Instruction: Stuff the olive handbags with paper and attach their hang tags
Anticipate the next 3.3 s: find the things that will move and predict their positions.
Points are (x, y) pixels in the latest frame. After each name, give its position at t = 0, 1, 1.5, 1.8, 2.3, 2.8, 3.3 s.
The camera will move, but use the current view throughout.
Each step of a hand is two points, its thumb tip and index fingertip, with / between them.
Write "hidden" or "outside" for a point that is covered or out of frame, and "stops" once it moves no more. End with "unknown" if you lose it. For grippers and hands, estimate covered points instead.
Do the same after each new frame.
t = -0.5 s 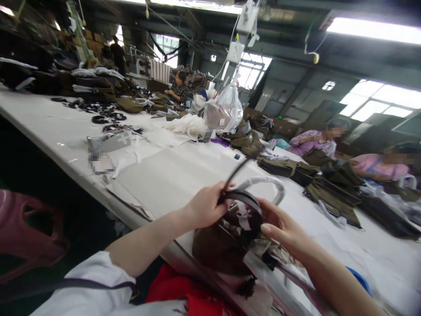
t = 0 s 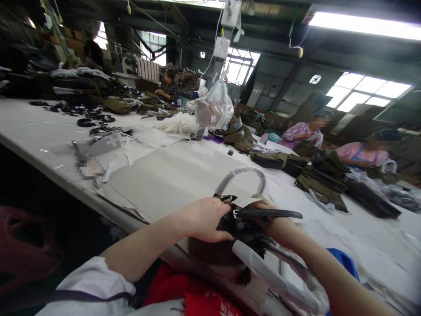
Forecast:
olive handbag with wrapped handles: (234, 239) (240, 245) (244, 247) (241, 244) (239, 241) (236, 243) (234, 232)
crumpled stuffing paper: hidden hidden hidden hidden (252, 226) (230, 222) (240, 218)
left hand: (233, 239)/(228, 218) (237, 246)/(224, 222) (234, 255)/(226, 236) (235, 253)/(225, 236) (234, 249)/(223, 235) (235, 251)/(221, 239) (216, 225)/(213, 219)

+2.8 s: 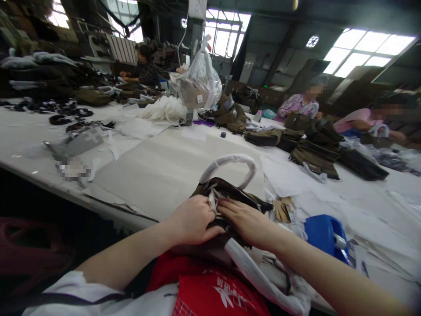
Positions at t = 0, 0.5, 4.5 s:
olive handbag with wrapped handles: (227, 224) (224, 214) (223, 211)
crumpled stuffing paper: (220, 205) (229, 200) hidden
left hand: (224, 232)/(212, 222) (204, 210)/(202, 204) (201, 187)/(204, 183)
right hand: (227, 222)/(216, 211) (253, 209)/(242, 198) (238, 203)/(232, 198)

